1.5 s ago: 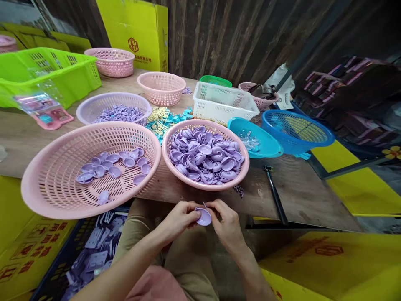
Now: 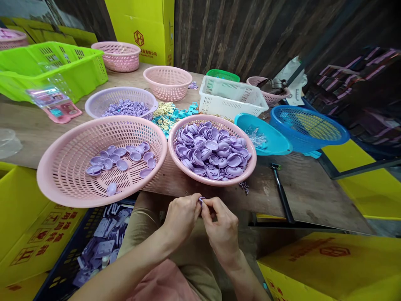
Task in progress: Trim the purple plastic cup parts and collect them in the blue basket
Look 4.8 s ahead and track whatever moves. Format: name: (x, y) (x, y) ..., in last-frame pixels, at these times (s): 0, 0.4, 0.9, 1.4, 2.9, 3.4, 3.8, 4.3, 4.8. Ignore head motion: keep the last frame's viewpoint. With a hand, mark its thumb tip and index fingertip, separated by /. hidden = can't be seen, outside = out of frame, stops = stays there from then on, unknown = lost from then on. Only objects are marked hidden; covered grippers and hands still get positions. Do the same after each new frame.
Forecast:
purple plastic cup part: hidden hidden hidden hidden (212, 198) (211, 201) (209, 201) (170, 177) (97, 184)
tiny purple plastic pin: hidden hidden hidden hidden (239, 196) (213, 197) (211, 197) hidden hidden
left hand: (197, 202)/(201, 200) (188, 201)/(193, 198) (171, 158)/(172, 149) (235, 164)/(233, 163) (210, 193)/(219, 192) (209, 199)/(215, 200) (205, 199)/(209, 200) (164, 177)/(170, 174) (217, 170)/(220, 167)
right hand: (205, 205)/(201, 210) (202, 205)/(198, 207) (250, 188)/(247, 189) (248, 188)/(244, 190) (239, 198)/(237, 201) (216, 201)/(213, 203) (215, 201)/(211, 205) (228, 198)/(225, 196) (243, 193)/(241, 194)

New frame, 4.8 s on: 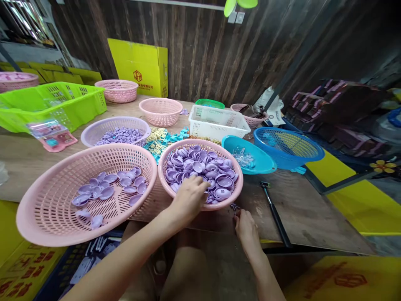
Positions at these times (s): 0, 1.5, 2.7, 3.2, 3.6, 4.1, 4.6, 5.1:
purple plastic cup part: hidden (209, 197) (188, 214) (185, 218) hidden hidden hidden hidden
left hand: (205, 193)/(209, 189) (210, 192)/(210, 191) (185, 216)/(190, 214) (181, 222)/(184, 220) (124, 188)/(122, 179) (219, 182)/(221, 180) (221, 176)/(221, 179) (213, 194)/(218, 194)
right hand: (236, 215)/(235, 216) (221, 216)/(218, 214) (190, 218)/(189, 223) (185, 222)/(183, 231) (234, 207)/(233, 206) (243, 210)/(238, 209) (242, 210)/(238, 209) (236, 212)/(238, 210)

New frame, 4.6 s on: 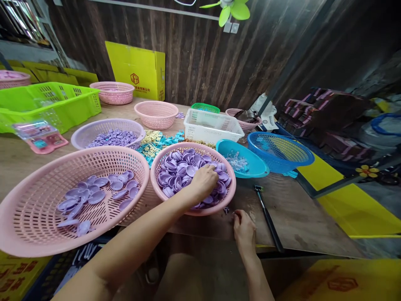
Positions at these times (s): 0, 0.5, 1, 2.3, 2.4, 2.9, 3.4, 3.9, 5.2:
purple plastic cup part: hidden (204, 199) (188, 237) (178, 223) (177, 223) (173, 224) hidden hidden hidden
left hand: (214, 180)/(214, 183) (205, 198)/(211, 198) (189, 229)/(192, 233) (172, 224)/(180, 218) (172, 224)/(180, 219) (171, 228)/(178, 221) (122, 181)/(118, 165) (208, 197)/(212, 198) (184, 225)/(190, 228)
right hand: (236, 215)/(232, 213) (230, 216)/(231, 215) (203, 222)/(205, 219) (180, 227)/(180, 226) (180, 227)/(179, 227) (175, 227)/(171, 230) (232, 212)/(231, 208) (229, 212)/(225, 213) (196, 230)/(193, 229)

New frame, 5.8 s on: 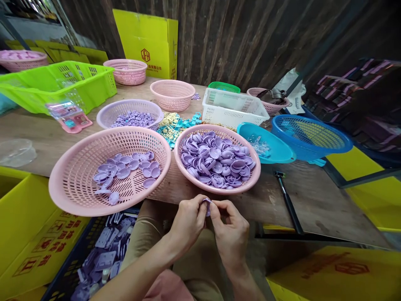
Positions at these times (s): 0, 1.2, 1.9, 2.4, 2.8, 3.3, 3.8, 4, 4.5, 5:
purple plastic cup part: (207, 207) (155, 172) hidden hidden hidden hidden hidden hidden hidden hidden
purple plastic cup part: hidden hidden hidden hidden (229, 195) (211, 197) (209, 196) (207, 195) (160, 189) (114, 184)
tiny purple plastic pin: hidden hidden hidden (251, 193) (243, 197) (214, 193) hidden hidden hidden hidden
left hand: (206, 203)/(212, 209) (155, 177)/(159, 172) (240, 166)/(237, 160) (235, 156)/(239, 156) (223, 187)/(231, 191) (208, 195)/(214, 196) (205, 197)/(208, 192) (204, 197)/(208, 194) (149, 165)/(147, 154) (216, 178)/(219, 181)
right hand: (212, 205)/(210, 208) (240, 200)/(236, 200) (248, 190)/(243, 191) (253, 192)/(251, 194) (245, 199)/(242, 199) (219, 199)/(214, 201) (216, 199)/(212, 207) (211, 198)/(207, 206) (233, 177)/(230, 179) (233, 181)/(228, 179)

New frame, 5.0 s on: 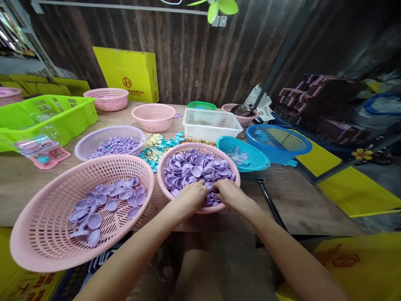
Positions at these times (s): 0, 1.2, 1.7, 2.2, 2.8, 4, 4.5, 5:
left hand: (201, 196)/(205, 198) (193, 184)/(194, 184) (196, 188)/(196, 185) (191, 188)/(194, 185) (191, 189)/(193, 186) unknown
right hand: (219, 195)/(214, 194) (204, 187)/(201, 187) (205, 195)/(201, 191) (205, 194)/(204, 193) (204, 194)/(204, 196) (208, 188)/(206, 191) unknown

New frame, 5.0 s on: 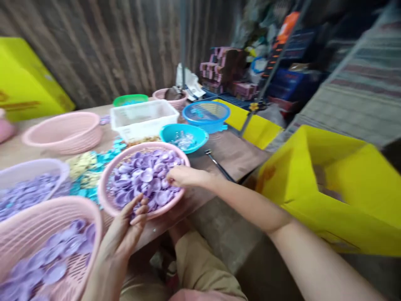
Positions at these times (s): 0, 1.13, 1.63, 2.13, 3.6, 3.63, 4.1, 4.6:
handful of small purple plastic pieces: (135, 210) (114, 220) hidden hidden hidden hidden hidden hidden
small purple plastic piece: hidden hidden hidden hidden (146, 196) (145, 197) outside outside
left hand: (137, 202)/(139, 196) (111, 209)/(111, 204) (38, 186)/(32, 181) (163, 196)/(166, 192) (147, 195)/(149, 197) (145, 196)/(148, 198) outside outside
right hand: (171, 183)/(168, 187) (145, 184)/(143, 185) (172, 185)/(171, 187) (174, 184)/(175, 188) (146, 196)/(149, 197) (144, 198)/(147, 199) (157, 181)/(158, 181) (173, 177)/(174, 179)

